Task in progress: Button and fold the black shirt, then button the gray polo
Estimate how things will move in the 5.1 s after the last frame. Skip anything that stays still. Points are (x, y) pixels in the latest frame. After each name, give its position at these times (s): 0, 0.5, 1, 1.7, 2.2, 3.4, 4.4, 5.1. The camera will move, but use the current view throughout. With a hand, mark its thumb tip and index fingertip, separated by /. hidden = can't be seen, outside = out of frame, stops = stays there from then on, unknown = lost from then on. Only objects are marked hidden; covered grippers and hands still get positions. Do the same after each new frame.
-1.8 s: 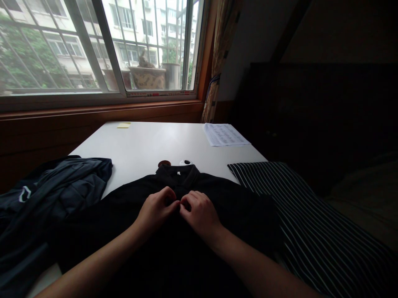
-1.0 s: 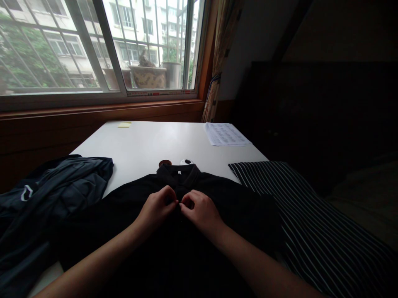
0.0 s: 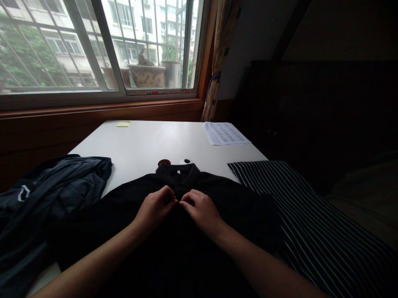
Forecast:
right hand: (182, 202)/(183, 205) (182, 202)/(183, 205) (183, 202)/(182, 204) (182, 202)/(182, 205) (183, 202)/(182, 204) (184, 200)/(182, 203) (192, 197)/(187, 195) (192, 198)/(187, 195)

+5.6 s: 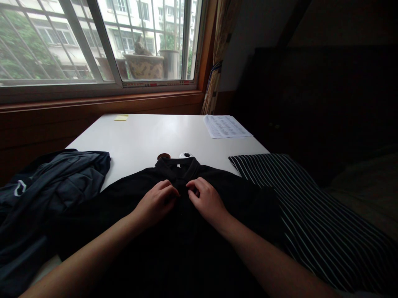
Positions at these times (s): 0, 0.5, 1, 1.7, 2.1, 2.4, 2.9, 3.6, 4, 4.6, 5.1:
left hand: (172, 199)/(179, 197) (177, 202)/(185, 200) (174, 196)/(180, 193) (170, 207)/(185, 202) (170, 209)/(186, 207) (168, 203)/(181, 201) (165, 198)/(179, 196) (166, 202)/(182, 196) stops

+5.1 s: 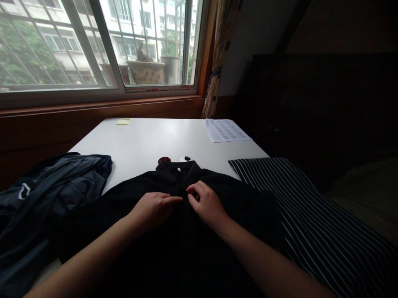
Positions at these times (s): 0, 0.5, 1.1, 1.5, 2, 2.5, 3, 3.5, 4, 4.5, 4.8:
black collared shirt: (180, 233) (180, 231) (181, 230) (180, 230) (181, 231) (181, 229) (182, 228) (180, 227) (179, 225) (178, 223) (179, 222)
left hand: (167, 206)/(182, 200) (170, 197)/(175, 185) (172, 211)/(189, 200) (175, 210)/(187, 207) (174, 212)/(187, 210) (170, 199)/(180, 191) (179, 183)/(178, 187) (177, 181)/(176, 183) (178, 180)/(176, 182) (178, 179)/(180, 180) (180, 182)/(181, 180)
right hand: (191, 195)/(187, 193) (194, 193)/(188, 189) (197, 194)/(188, 180) (201, 189)/(195, 186) (199, 188)/(191, 184) (199, 188)/(193, 186) (200, 188)/(194, 186) (196, 186)/(191, 185) (187, 180)/(182, 181) (188, 184)/(185, 181) (188, 185)/(185, 183)

